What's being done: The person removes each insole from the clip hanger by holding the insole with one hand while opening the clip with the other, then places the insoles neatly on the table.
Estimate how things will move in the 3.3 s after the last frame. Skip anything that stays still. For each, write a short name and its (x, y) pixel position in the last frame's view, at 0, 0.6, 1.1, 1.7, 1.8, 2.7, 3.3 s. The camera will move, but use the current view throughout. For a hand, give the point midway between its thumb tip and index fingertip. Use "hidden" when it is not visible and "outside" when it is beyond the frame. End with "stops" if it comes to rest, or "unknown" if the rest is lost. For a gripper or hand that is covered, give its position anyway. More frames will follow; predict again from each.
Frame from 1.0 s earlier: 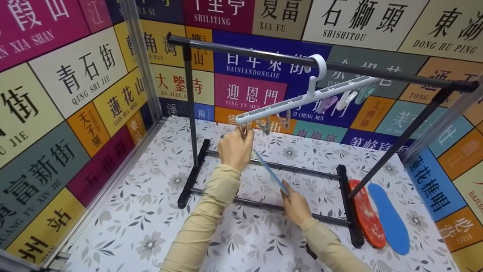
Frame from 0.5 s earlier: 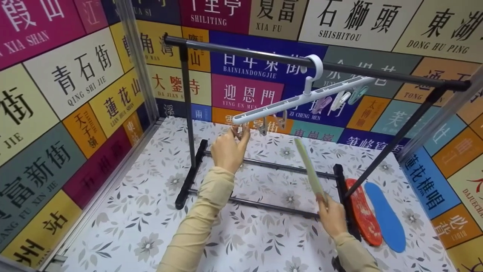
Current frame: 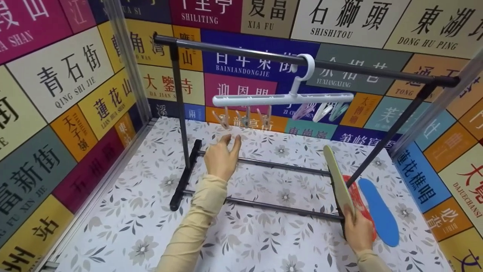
blue insole with yellow-green underside: (340, 185) (365, 203) (377, 215) (391, 205) (388, 203) (381, 204) (376, 203)
left hand: (241, 132) (241, 152) (236, 159) (233, 164) (232, 164) (225, 167) (225, 170)
right hand: (351, 208) (380, 221) (401, 232) (409, 219) (407, 215) (396, 202) (382, 208)

